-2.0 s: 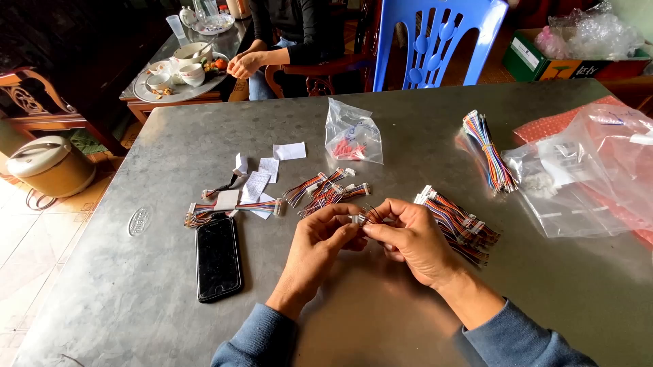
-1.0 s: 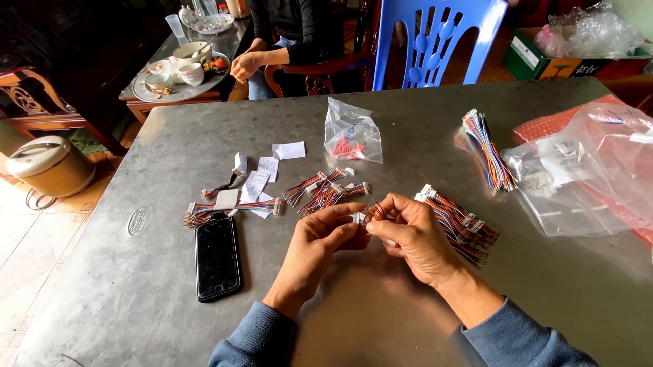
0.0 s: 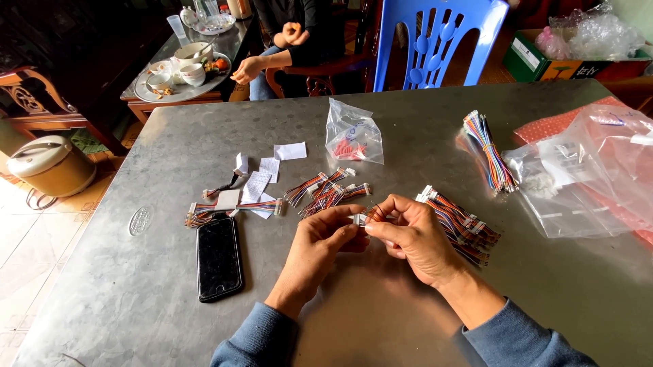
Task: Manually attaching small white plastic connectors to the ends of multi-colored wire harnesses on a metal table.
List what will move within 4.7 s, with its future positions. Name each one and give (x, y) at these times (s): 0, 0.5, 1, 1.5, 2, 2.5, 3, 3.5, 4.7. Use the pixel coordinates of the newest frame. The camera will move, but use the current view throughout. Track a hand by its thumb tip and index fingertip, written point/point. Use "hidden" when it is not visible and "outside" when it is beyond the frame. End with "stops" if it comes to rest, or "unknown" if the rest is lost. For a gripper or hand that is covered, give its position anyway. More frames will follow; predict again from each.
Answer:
left hand: (357, 226)/(362, 209) (359, 219)/(364, 212) (357, 226)/(363, 210) (358, 227)/(363, 207) (359, 218)/(364, 216) (356, 226)/(365, 207) (354, 224)/(364, 208) (357, 218)/(362, 223) (354, 224)/(362, 212)

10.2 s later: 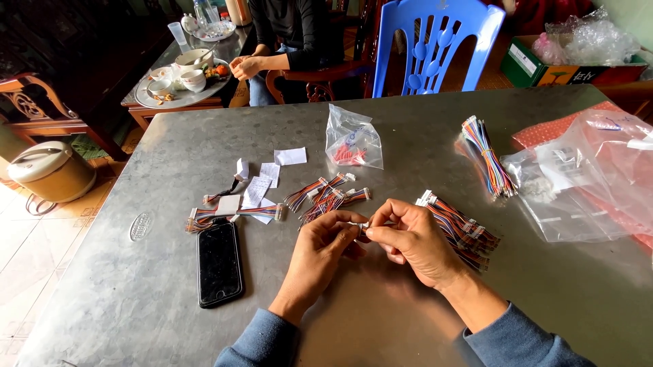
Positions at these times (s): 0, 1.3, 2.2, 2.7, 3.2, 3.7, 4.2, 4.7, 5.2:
multi-colored wire harness: hidden (359, 213) (378, 195) (384, 209) (353, 209) (379, 217) (394, 205) (392, 208) (380, 214)
small white plastic connector: hidden hidden hidden hidden hidden hidden (361, 248) (348, 216) (350, 217)
left hand: (358, 230)/(365, 220) (314, 233)/(329, 206) (313, 242)/(327, 210) (384, 249)/(364, 224) (355, 225)/(359, 238) (370, 243)/(375, 244) (372, 252)/(369, 251) (349, 220)/(352, 216) (350, 221)/(354, 209)
right hand: (365, 236)/(373, 234) (371, 217)/(367, 218) (377, 217)/(382, 217) (365, 222)/(370, 231) (370, 220)/(368, 226) (364, 223)/(363, 228) (387, 212)/(386, 214) (377, 216)/(381, 220) (360, 223)/(366, 228)

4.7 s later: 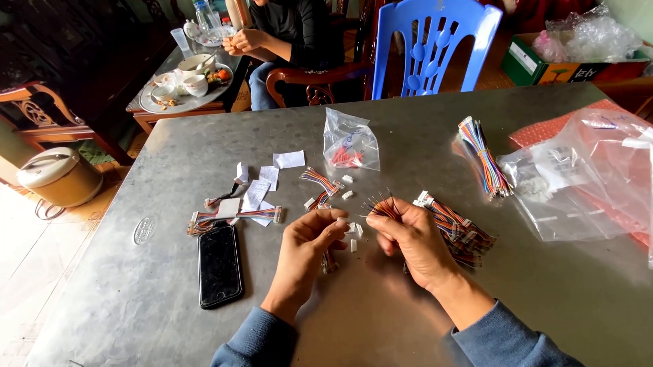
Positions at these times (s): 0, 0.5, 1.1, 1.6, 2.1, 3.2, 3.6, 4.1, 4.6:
multi-colored wire harness: (385, 210) (372, 216) (370, 221) (370, 222) (373, 216) (371, 219) stops
small white plastic connector: (342, 218) (344, 219) (348, 224) stops
left hand: (343, 222)/(346, 217) (344, 222)/(349, 211) (344, 224)/(349, 217) (346, 223)/(350, 219) (349, 223)/(352, 220) (353, 233)/(356, 215) (353, 226)/(355, 222) (353, 234)/(354, 217) (351, 235)/(354, 216)
right hand: (370, 217)/(374, 222) (353, 225)/(359, 230) (353, 230)/(359, 235) (355, 232)/(357, 233) (358, 227)/(362, 229) (358, 235)/(364, 232) (354, 238)/(357, 232) (362, 234)/(369, 232) (363, 236)/(368, 234)

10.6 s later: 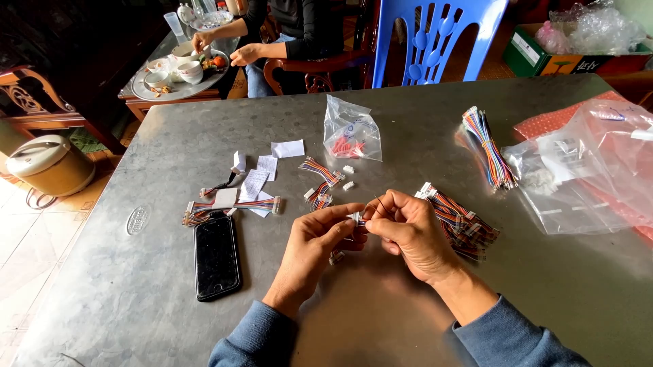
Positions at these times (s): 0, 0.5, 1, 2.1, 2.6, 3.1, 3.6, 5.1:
left hand: (353, 222)/(360, 207) (352, 223)/(362, 208) (353, 221)/(359, 211) (354, 221)/(361, 212) (353, 223)/(359, 216) (354, 222)/(361, 214) (354, 222)/(361, 212) (322, 228)/(317, 197)
right hand: (365, 226)/(376, 226) (366, 225)/(374, 225) (361, 223)/(371, 223) (362, 220)/(371, 217) (365, 222)/(375, 222) (366, 229)/(374, 228) (360, 228)/(366, 224) (345, 185)/(329, 169)

